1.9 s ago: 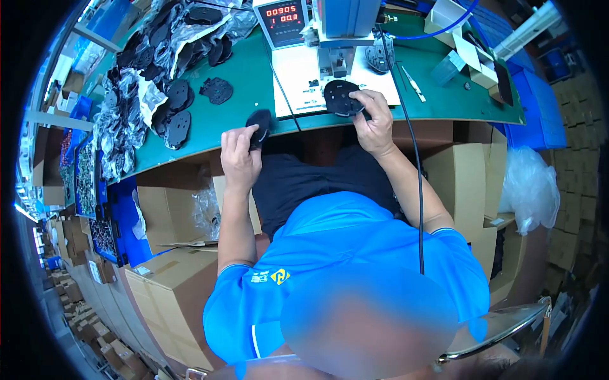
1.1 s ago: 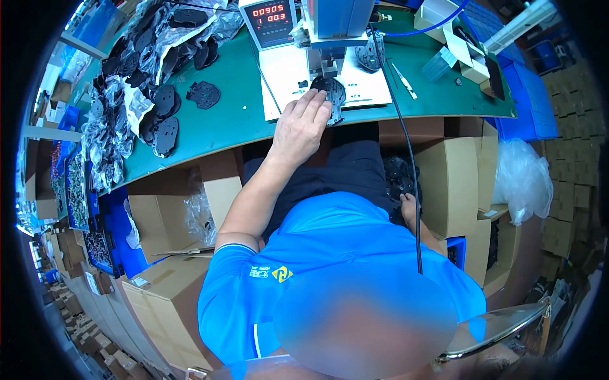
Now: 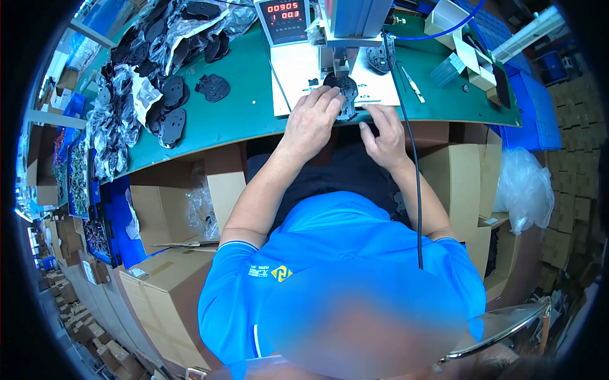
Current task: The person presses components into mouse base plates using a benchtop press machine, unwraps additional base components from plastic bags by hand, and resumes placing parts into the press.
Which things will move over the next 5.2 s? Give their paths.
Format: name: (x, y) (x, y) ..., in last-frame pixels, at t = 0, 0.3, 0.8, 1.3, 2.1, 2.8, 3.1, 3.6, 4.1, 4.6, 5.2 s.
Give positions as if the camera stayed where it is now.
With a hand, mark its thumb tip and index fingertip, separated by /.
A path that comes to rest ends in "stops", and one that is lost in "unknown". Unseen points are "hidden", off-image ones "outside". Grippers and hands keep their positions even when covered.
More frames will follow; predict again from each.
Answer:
black mouse base plate: (341, 96) (342, 97) (340, 97) (340, 98) (339, 97) (393, 165) (407, 189) hidden hidden hidden hidden
black mouse base plate: (213, 88) (213, 88) (213, 88) (233, 99) (249, 128) (342, 98) (342, 97) (343, 96) (341, 101) (338, 99) (338, 97)
black mouse base plate: (173, 126) (173, 126) (173, 126) (173, 126) (173, 126) (173, 126) (173, 126) (173, 126) (173, 126) (173, 126) (229, 110)
left hand: (329, 111)/(340, 96) (327, 113)/(340, 96) (251, 92)/(236, 72) (242, 108)/(226, 100) (250, 139)/(246, 130) (325, 108)/(339, 94) (325, 110)/(336, 94) (324, 109)/(337, 93) (324, 113)/(336, 93) (213, 112)/(192, 100) (241, 125)/(222, 113)
right hand: (365, 125)/(364, 107) (355, 116)/(349, 94) (353, 115)/(347, 94) (350, 114)/(347, 93) (350, 112)/(349, 94) (395, 173)/(397, 163) (405, 198)/(408, 196) (384, 160)/(384, 146) (357, 114)/(348, 90) (353, 112)/(347, 91) (353, 111)/(347, 91)

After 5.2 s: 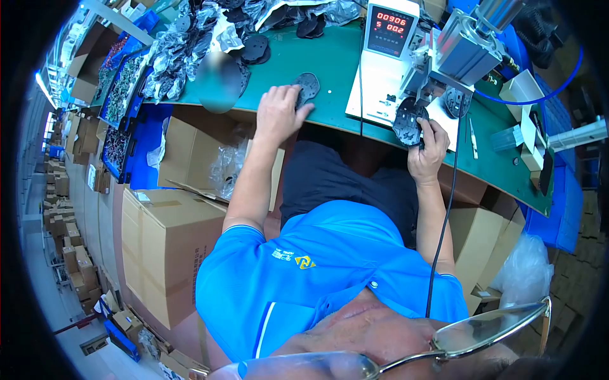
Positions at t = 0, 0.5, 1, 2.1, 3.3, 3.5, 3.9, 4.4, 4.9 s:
black mouse base plate: (410, 122) (410, 122) (424, 191) hidden hidden hidden hidden hidden hidden
black mouse base plate: (305, 88) (312, 114) (410, 126) (413, 124) (410, 122) (409, 123) (409, 122) (411, 120) (427, 198)
black mouse base plate: hidden (244, 81) (244, 81) (244, 81) (243, 75) (277, 79) (304, 106) (352, 126) (424, 125)
left hand: (311, 107)/(298, 88) (297, 128)/(310, 110) (390, 133)/(404, 123) (397, 138)/(415, 122) (251, 83)/(235, 79) (274, 93)/(267, 84) (309, 127)/(296, 99) (340, 126)/(343, 119) (394, 127)/(415, 119)
right hand: (416, 140)/(419, 120) (418, 141)/(421, 120) (422, 199)/(431, 190) (419, 147)/(427, 126) (416, 142)/(418, 122) (416, 142)/(419, 121) (415, 142)/(420, 122) (417, 138)/(422, 121) (427, 206)/(433, 199)

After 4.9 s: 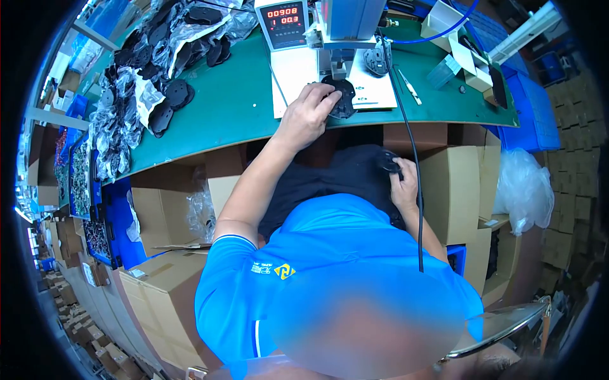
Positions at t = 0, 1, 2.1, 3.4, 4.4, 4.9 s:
black mouse base plate: (339, 98) (344, 98) (333, 99) (344, 96) (404, 191) hidden
black mouse base plate: (177, 92) (177, 92) (176, 91) (262, 135) (341, 97) (341, 99)
left hand: (323, 111)/(338, 95) (319, 113)/(340, 95) (191, 93)/(175, 93) (248, 153)/(258, 129) (322, 112)/(338, 94) (322, 114)/(338, 96)
right hand: (391, 170)/(395, 160) (371, 144)/(372, 125) (352, 114)/(346, 95) (348, 112)/(348, 95) (398, 202)/(406, 196) (370, 133)/(372, 114)

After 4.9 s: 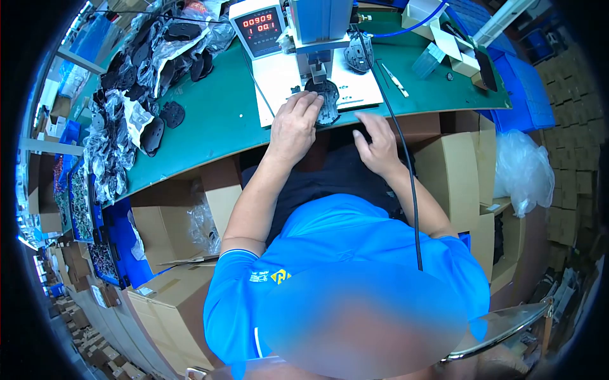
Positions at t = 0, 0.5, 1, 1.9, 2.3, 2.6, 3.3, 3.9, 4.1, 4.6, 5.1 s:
black mouse base plate: (324, 101) (308, 108) (314, 105) (324, 108) (383, 153) (403, 180) hidden hidden hidden hidden hidden
black mouse base plate: (172, 114) (172, 114) (172, 111) (279, 124) (321, 99) stops
black mouse base plate: (152, 136) (152, 136) (152, 136) (152, 136) (152, 136) (152, 136) (152, 136) (152, 136) (147, 140) (170, 123) (185, 130)
left hand: (307, 118)/(320, 98) (300, 123)/(311, 100) (189, 108)/(176, 109) (263, 137)/(270, 126) (306, 111)/(317, 97) (309, 113)/(318, 100) (306, 114)/(319, 98) (245, 115)/(241, 96) (170, 126)/(161, 120) (170, 136)/(163, 129) (197, 142)/(177, 133)
right hand: (358, 132)/(358, 113) (339, 116)/(327, 97) (338, 116)/(329, 96) (344, 120)/(334, 101) (385, 158)/(387, 149) (399, 188)/(399, 191) (345, 118)/(340, 100) (338, 116)/(329, 97) stops

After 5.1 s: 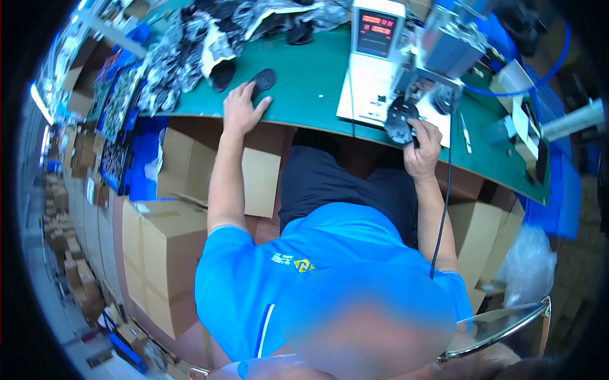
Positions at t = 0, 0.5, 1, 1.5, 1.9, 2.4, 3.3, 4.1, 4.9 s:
black mouse base plate: (401, 121) (407, 128) (426, 211) (425, 225) hidden hidden hidden hidden hidden
black mouse base plate: (261, 83) (312, 118) (407, 119) (407, 121) (405, 119) (405, 121) (403, 120) (402, 120) (405, 157)
black mouse base plate: hidden hidden hidden hidden hidden hidden (314, 53) (321, 87) (376, 125)
left hand: (268, 99)/(253, 81) (302, 128)/(308, 115) (388, 128)/(401, 121) (384, 130)/(403, 122) (382, 132)/(402, 122) (381, 132)/(402, 122) (318, 69)/(313, 67) (323, 104)/(317, 99) (358, 139)/(374, 130)
right hand: (409, 140)/(411, 119) (410, 141)/(417, 127) (427, 215)/(432, 210) (420, 232)/(425, 226) (415, 170)/(422, 154) (409, 141)/(412, 121) (409, 140)/(411, 122) (408, 140)/(410, 120) (412, 169)/(414, 154)

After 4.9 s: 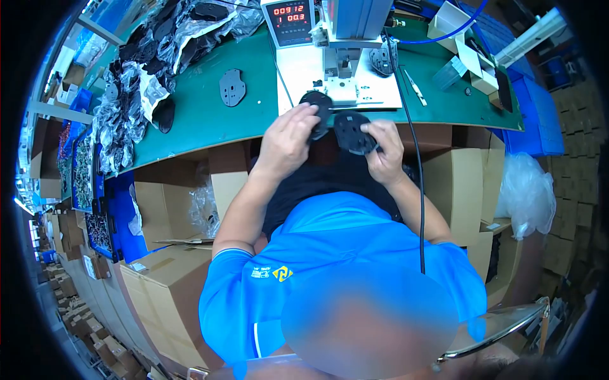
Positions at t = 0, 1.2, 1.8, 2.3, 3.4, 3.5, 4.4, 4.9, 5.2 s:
black mouse base plate: (315, 112) (344, 97) (342, 99) (341, 97) (359, 112) (370, 134) hidden hidden hidden
black mouse base plate: (232, 87) (232, 87) (232, 87) (233, 86) (328, 108) (340, 106) (346, 98) (347, 99) (348, 103)
left hand: (303, 132)/(315, 118) (333, 116)/(347, 100) (313, 110)/(307, 83) (237, 83)/(217, 76) (307, 122)/(326, 104) (319, 120)/(338, 103) (326, 112)/(346, 94) stops
right hand: (368, 142)/(364, 127) (375, 139)/(376, 123) (358, 112)/(350, 91) (357, 112)/(351, 93) (367, 121)/(367, 104) (376, 144)/(375, 127) (404, 195)/(409, 190) (376, 135)/(380, 118) (359, 118)/(357, 99)

